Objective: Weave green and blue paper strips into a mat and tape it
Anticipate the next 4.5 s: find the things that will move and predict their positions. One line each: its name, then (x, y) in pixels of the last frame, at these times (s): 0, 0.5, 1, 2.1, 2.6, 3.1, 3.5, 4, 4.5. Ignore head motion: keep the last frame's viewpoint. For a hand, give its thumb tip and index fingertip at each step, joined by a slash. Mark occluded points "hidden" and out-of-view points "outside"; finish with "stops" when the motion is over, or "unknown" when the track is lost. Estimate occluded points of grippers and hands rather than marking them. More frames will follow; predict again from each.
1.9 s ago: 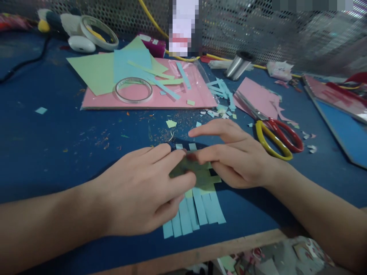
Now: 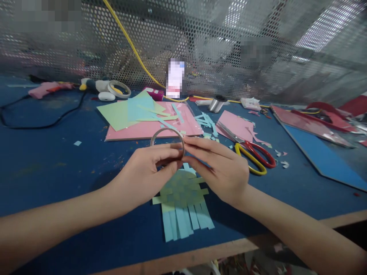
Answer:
thin tape roll: (167, 144) (165, 145) (142, 124) (141, 127) stops
left hand: (180, 161)/(187, 163) (173, 159)/(176, 167) (147, 133)/(151, 138) (169, 203)/(176, 189) (167, 204)/(177, 188) (166, 203)/(176, 188) (168, 203)/(175, 189) stops
right hand: (188, 157)/(181, 150) (185, 162)/(180, 164) (190, 165)/(181, 167) (172, 156)/(176, 156) (173, 164)/(175, 170) (174, 160)/(176, 168) (171, 165)/(171, 163) (174, 168)/(173, 176) unknown

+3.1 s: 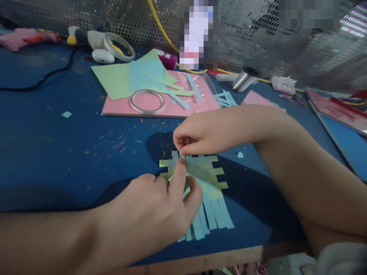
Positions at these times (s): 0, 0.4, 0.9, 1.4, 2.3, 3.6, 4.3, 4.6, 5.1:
left hand: (176, 197)/(188, 181) (178, 197)/(188, 182) (177, 198)/(188, 184) (180, 198)/(187, 183) (179, 199)/(186, 185) (180, 198)/(186, 185) (182, 194)/(176, 196) (180, 191)/(175, 196) (177, 195)/(176, 188)
right hand: (188, 147)/(191, 157) (183, 152)/(184, 150) (189, 157)/(186, 166) unknown

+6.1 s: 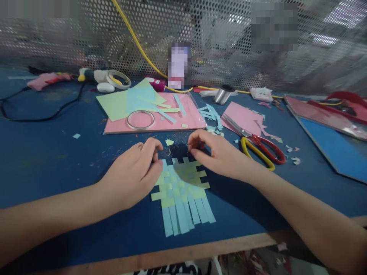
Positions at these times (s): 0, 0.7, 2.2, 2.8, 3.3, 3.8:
woven green and blue paper mat: (182, 192) (184, 190) (178, 160) (172, 153) (175, 144) (180, 145)
left hand: (159, 161)/(160, 156) (170, 169)/(170, 152) (177, 155)/(172, 149) (176, 151)/(171, 148) (174, 146)/(175, 146) (177, 150)/(176, 143)
right hand: (192, 154)/(190, 148) (184, 181)/(182, 160) (189, 159)/(184, 130) (199, 151)/(194, 133) (254, 151)/(275, 161) (251, 149)/(269, 161)

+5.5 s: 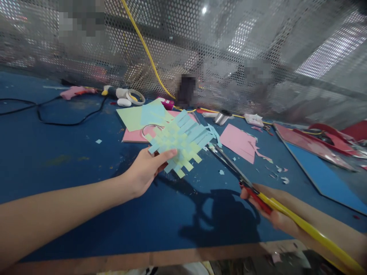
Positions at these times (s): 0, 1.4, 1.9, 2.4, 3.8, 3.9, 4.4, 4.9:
woven green and blue paper mat: (179, 142) (192, 161) (192, 163) (193, 162) (193, 169) (193, 169) (191, 163) (191, 188)
left hand: (179, 150)/(176, 149) (185, 159)/(179, 160) (185, 159)/(180, 157) (187, 163)/(182, 155) (187, 163)/(180, 157) (188, 164)/(181, 156) (188, 167)/(175, 148) (180, 154)/(176, 148)

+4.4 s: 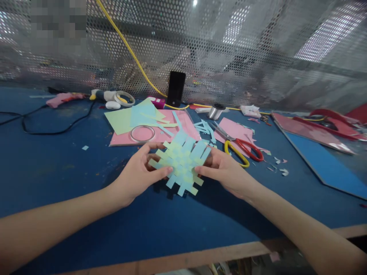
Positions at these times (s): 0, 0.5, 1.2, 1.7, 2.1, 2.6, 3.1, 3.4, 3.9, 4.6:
woven green and blue paper mat: (181, 163) (182, 188) (178, 192) stops
long green paper strip: (157, 120) (157, 120) (157, 120) (159, 118) (184, 158) (174, 158) (178, 156) (184, 158) (203, 148) (208, 149)
green paper sheet: (121, 121) (121, 121) (121, 121) (118, 114) (120, 121) stops
left hand: (175, 168)/(164, 148) (167, 154)/(164, 148) (166, 121)/(166, 115) (168, 113)/(169, 108) (186, 157)/(196, 144) (162, 156)/(160, 159) (163, 162)/(161, 165) (166, 167)/(167, 168) (165, 174)/(169, 171) (170, 185)/(177, 170)
right hand: (193, 168)/(189, 151) (193, 185)/(185, 155) (206, 150)/(203, 145) (207, 149)/(204, 145) (194, 157)/(191, 145) (192, 152)/(190, 151) (189, 158)/(189, 156) (190, 159)/(191, 162) (209, 147)/(213, 145) (210, 147)/(211, 144)

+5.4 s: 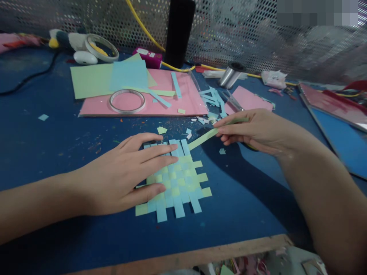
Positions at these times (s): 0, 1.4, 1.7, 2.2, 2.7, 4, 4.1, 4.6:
woven green and blue paper mat: (172, 180) (172, 181) (172, 181) (172, 180) (172, 180) (162, 176) (161, 176) (159, 180)
long green paper strip: (217, 131) (208, 126) (210, 124) (215, 133) (217, 120) (180, 121) stops
left hand: (163, 184)/(177, 161) (161, 180)/(176, 161) (160, 181)/(174, 166) (160, 184)/(178, 159) (160, 172)/(178, 159) (174, 152)/(165, 130) (172, 151)/(162, 127) (162, 149)/(171, 143)
right hand: (215, 128)/(215, 127) (210, 122)/(208, 122) (211, 121)/(211, 120) (211, 129)/(213, 129) (218, 116)/(215, 114) (182, 156)/(175, 134) (182, 159)/(174, 134) (177, 160)/(170, 132)

